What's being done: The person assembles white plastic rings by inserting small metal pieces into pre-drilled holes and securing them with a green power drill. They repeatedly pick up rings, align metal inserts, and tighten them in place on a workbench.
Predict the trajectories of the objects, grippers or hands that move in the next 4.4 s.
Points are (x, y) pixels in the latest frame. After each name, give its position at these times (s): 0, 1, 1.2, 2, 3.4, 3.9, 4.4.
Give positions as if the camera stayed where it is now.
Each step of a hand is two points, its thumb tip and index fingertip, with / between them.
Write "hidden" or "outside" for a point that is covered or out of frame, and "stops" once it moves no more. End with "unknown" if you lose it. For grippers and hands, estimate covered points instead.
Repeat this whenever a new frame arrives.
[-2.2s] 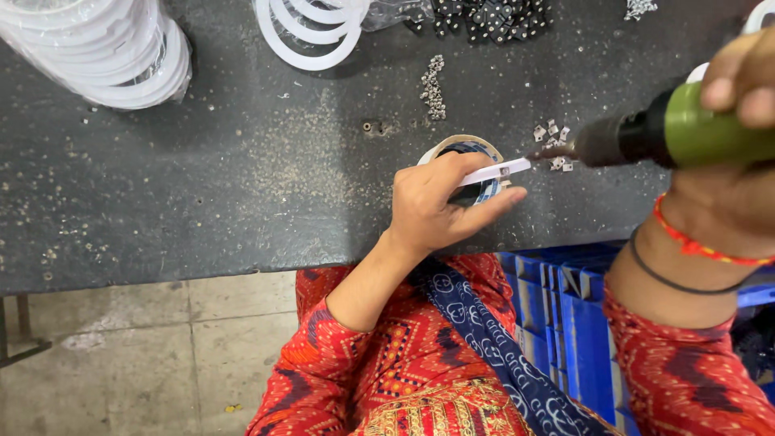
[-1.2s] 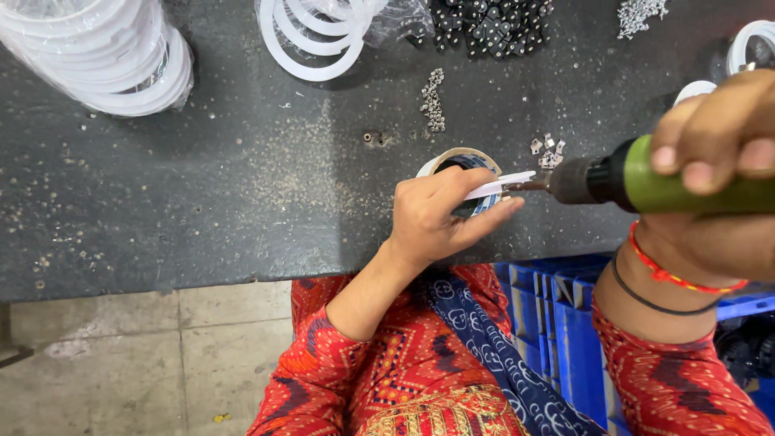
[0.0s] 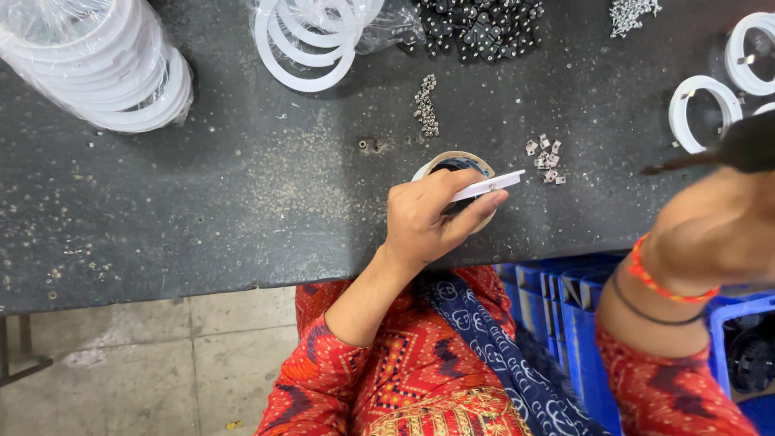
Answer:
green power drill: (741, 148) outside stops
left hand: (503, 197)/(482, 180) (496, 206)/(481, 172) (485, 191)/(472, 164) (397, 195)/(372, 171) (380, 204)/(354, 171) (383, 204)/(369, 178) (388, 192)/(377, 171)
right hand: (755, 182)/(734, 142) (572, 189)/(525, 180) (622, 164)/(583, 145) (629, 177)/(647, 148) (552, 194)/(558, 183) (557, 168)/(567, 165) (580, 187)/(595, 183)

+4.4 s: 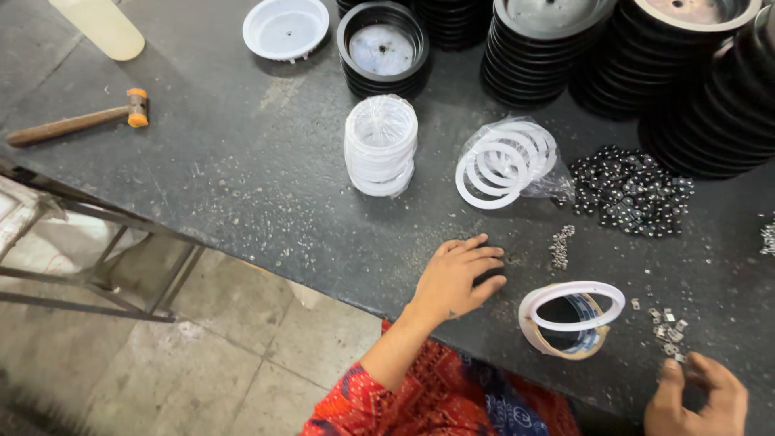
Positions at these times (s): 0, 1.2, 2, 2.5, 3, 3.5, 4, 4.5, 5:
white plastic ring: (576, 306) (576, 306) (576, 306) (576, 306) (576, 306) (576, 306) (588, 330) (578, 332) (577, 338)
left hand: (500, 282)/(497, 267) (506, 288)/(506, 279) (459, 224)/(458, 214) (202, 267)/(195, 267) (197, 273)/(191, 276) (411, 255)/(408, 259) (567, 332)/(576, 318) (577, 376)/(584, 332) (572, 368)/(577, 339)
right hand: (674, 375)/(690, 377) (644, 321)/(647, 317) (632, 331)/(631, 317) (623, 323)/(625, 317) (631, 343)/(632, 346) (638, 358)/(639, 357) (615, 359)/(626, 354) (570, 352)/(585, 346) (581, 361)/(584, 347)

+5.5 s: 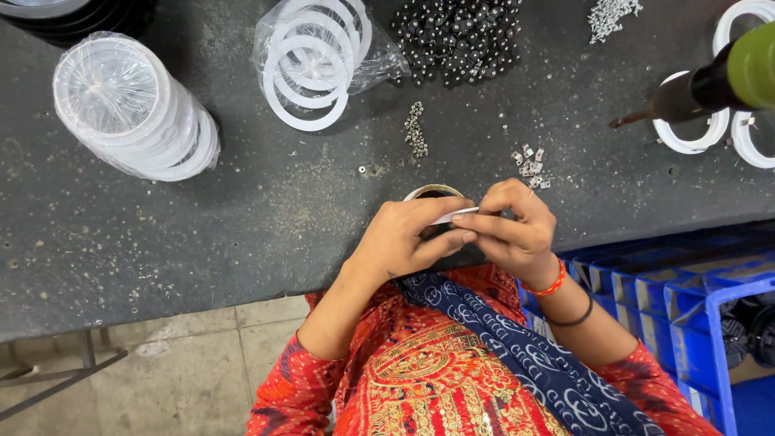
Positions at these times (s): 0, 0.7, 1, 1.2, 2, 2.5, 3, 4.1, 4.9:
small metal clip: hidden hidden hidden (477, 211) (469, 224) (464, 222) stops
left hand: (468, 239)/(466, 204) (461, 226)/(466, 200) (459, 225)/(466, 198) (469, 233)/(466, 201) (470, 250)/(469, 199) (467, 241)/(475, 198) (462, 236)/(474, 197) stops
right hand: (463, 227)/(459, 215) (478, 218)/(475, 213) (464, 226)/(469, 209) (491, 208)/(493, 202) (485, 231)/(502, 221) (477, 228)/(489, 222) (476, 223)/(484, 218) (490, 222)/(486, 211) (473, 231)/(468, 217)

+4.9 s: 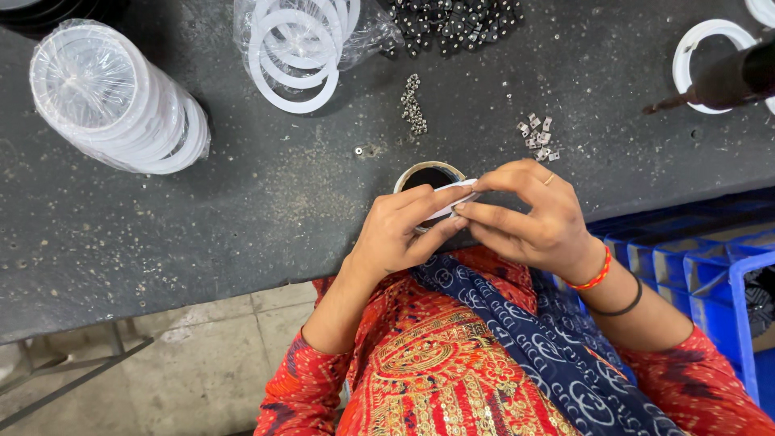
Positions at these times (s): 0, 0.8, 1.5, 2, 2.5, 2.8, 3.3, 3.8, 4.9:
white plastic ring: (447, 202) (456, 198) (451, 195) (443, 200) (443, 200) (445, 200) (449, 200) (460, 192) (450, 194)
left hand: (458, 221)/(466, 181) (464, 217)/(469, 183) (461, 213)/(465, 178) (457, 213)/(461, 182) (453, 214)/(457, 183) (454, 214)/(459, 184) (454, 217)/(460, 185) (469, 207)/(479, 180) (459, 209)/(468, 179)
right hand: (470, 219)/(463, 206) (532, 90)/(526, 78) (504, 127)/(505, 120) (481, 190)/(476, 178) (488, 185)/(485, 176) (498, 179)/(497, 172) (514, 174)/(508, 165) (524, 162)/(511, 160) (511, 173)/(508, 159)

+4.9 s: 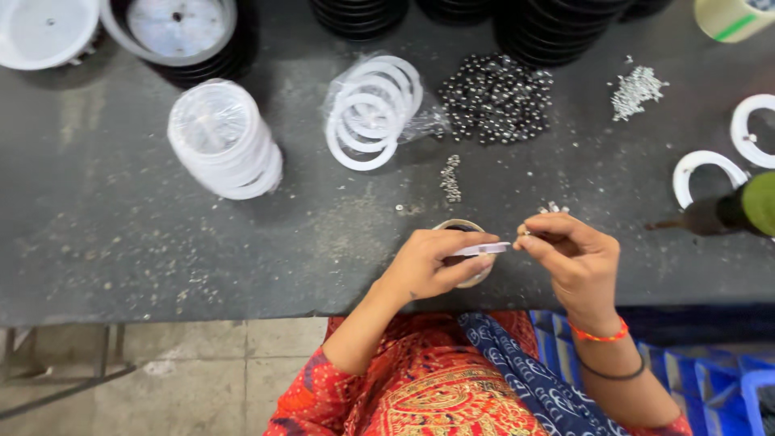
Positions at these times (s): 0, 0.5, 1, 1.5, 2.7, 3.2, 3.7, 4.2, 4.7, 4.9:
white plastic ring: (478, 249) (472, 247) (464, 248) (460, 250) (464, 248) (464, 246) (464, 247) stops
green power drill: (733, 212) (733, 212) (733, 212) (733, 212) (733, 212) (733, 212) (733, 212) (711, 201) (629, 220) (619, 220)
left hand: (484, 263)/(494, 239) (483, 257)/(488, 236) (482, 259)/(486, 236) (476, 262)/(483, 237) (475, 261)/(479, 236) (476, 260)/(481, 232) (479, 258)/(482, 233) stops
right hand: (529, 242)/(528, 230) (507, 250)/(508, 245) (500, 249)/(490, 247) (487, 253)/(484, 250) (492, 253)/(481, 244) (492, 257)/(482, 247) (490, 257)/(482, 246) (743, 217)/outside (606, 216)/(640, 186) (580, 214)/(618, 186)

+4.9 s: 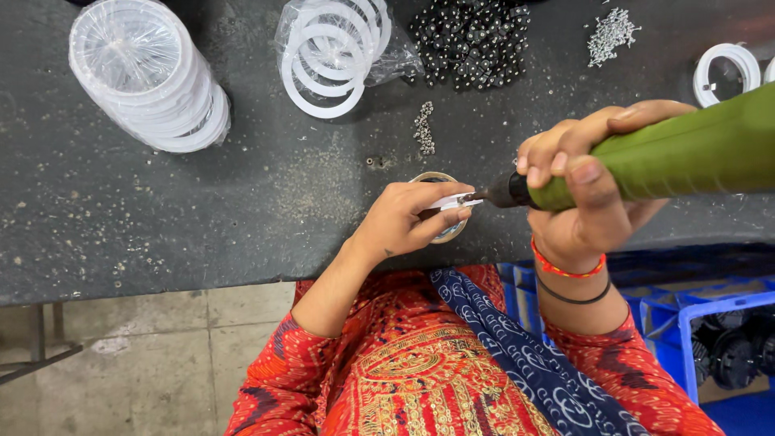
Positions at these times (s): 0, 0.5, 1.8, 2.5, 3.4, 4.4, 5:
green power drill: (648, 161) (644, 167) (668, 137) (658, 171) (652, 149) (772, 103) (772, 103)
right hand: (590, 159)/(629, 127) (563, 159)/(604, 133) (548, 148)/(602, 109) (572, 167)/(616, 136) (543, 156)/(591, 122) (481, 222)/(461, 212) (477, 209)/(463, 214)

